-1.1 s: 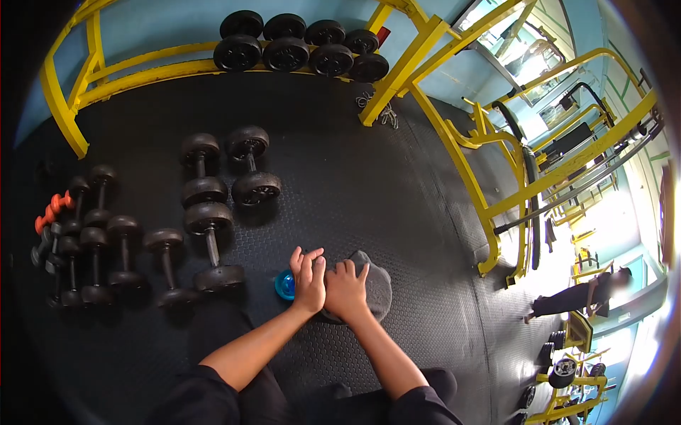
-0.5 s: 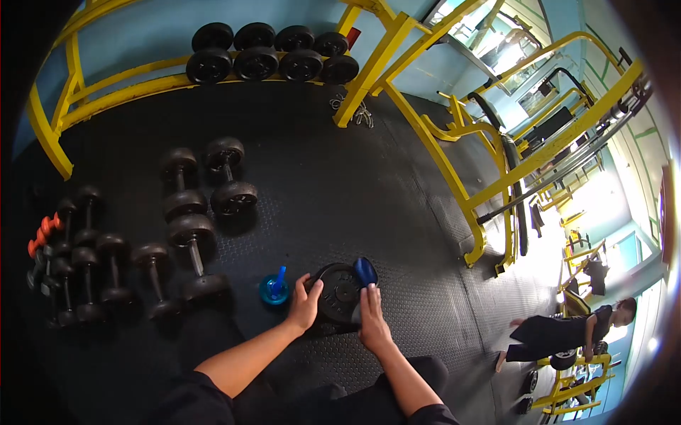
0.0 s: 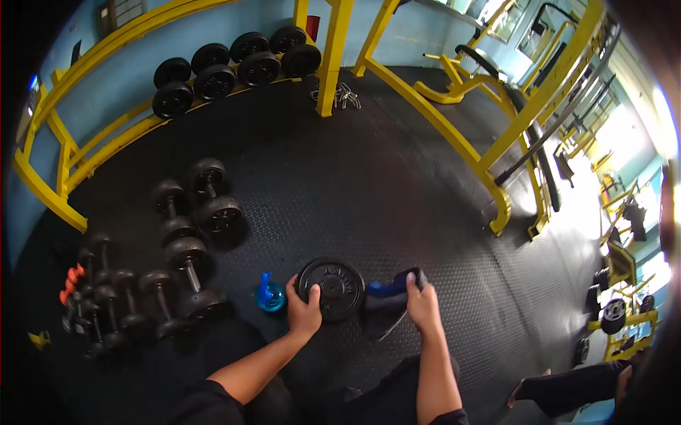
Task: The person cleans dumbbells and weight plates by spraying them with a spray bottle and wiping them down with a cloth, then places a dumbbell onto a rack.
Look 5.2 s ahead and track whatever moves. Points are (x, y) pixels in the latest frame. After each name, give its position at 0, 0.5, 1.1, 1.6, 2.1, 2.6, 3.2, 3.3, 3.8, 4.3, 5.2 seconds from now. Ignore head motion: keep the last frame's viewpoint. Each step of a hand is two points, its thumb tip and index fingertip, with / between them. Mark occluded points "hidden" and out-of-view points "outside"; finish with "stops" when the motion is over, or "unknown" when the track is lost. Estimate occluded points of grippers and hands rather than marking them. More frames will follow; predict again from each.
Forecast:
black dumbbell: (331, 291) (374, 280) (381, 294) (384, 295) (382, 294) (381, 294) (380, 299) (381, 297) (384, 294) (381, 301) (351, 337)
grey and blue cloth: (394, 293) (431, 261) (419, 288) (416, 290) (400, 274) (419, 328) (412, 312) (411, 309) (442, 304) (430, 332) (368, 339)
left hand: (315, 288)/(293, 276) (388, 280)/(354, 257) (427, 317)/(410, 288) (368, 280)/(352, 269) (362, 285)/(341, 272) (364, 276)/(342, 266) (365, 297)/(347, 270) (368, 296)/(348, 267) (367, 291)/(349, 262) (365, 305)/(343, 274) (336, 303)/(329, 298)
right hand: (410, 275)/(405, 284) (435, 261)/(434, 260) (418, 285)/(420, 281) (407, 301)/(413, 282) (398, 285)/(398, 272) (425, 333)/(417, 333) (408, 324)/(427, 315) (398, 322)/(412, 310) (472, 300)/(457, 294) (457, 316)/(446, 312) (366, 351)/(357, 347)

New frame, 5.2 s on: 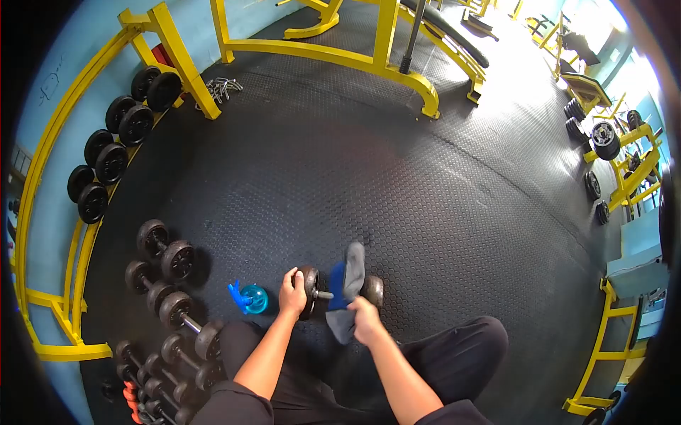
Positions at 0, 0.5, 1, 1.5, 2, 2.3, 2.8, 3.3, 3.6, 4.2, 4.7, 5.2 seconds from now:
black dumbbell: (334, 294) (339, 299) (347, 290) (339, 286) (331, 284) (324, 269) (304, 265) (297, 267) (307, 265) (312, 265) (317, 260) (315, 261)
grey and blue cloth: (345, 290) (328, 257) (328, 289) (331, 295) (316, 281) (328, 294) (329, 255) (341, 245) (341, 266) (355, 274) (314, 267) (321, 255)
left hand: (299, 273)/(294, 271) (306, 283)/(299, 271) (312, 257)/(306, 250) (321, 270)/(312, 252) (309, 287)/(292, 265) (300, 269)/(281, 256) (295, 271)/(276, 261) (295, 270)/(274, 260) (292, 262)/(276, 253) (293, 263)/(276, 252) (277, 259)/(279, 254) (275, 258)/(278, 253)
right hand: (349, 302)/(340, 303) (309, 265)/(309, 264) (299, 304)/(307, 297) (289, 306)/(300, 300) (306, 323)/(305, 309) (322, 299)/(321, 294) (359, 270)/(339, 248) (338, 259)/(334, 247) (350, 289)/(345, 269) (356, 286)/(359, 278) (320, 294)/(327, 289) (328, 265)/(332, 261)

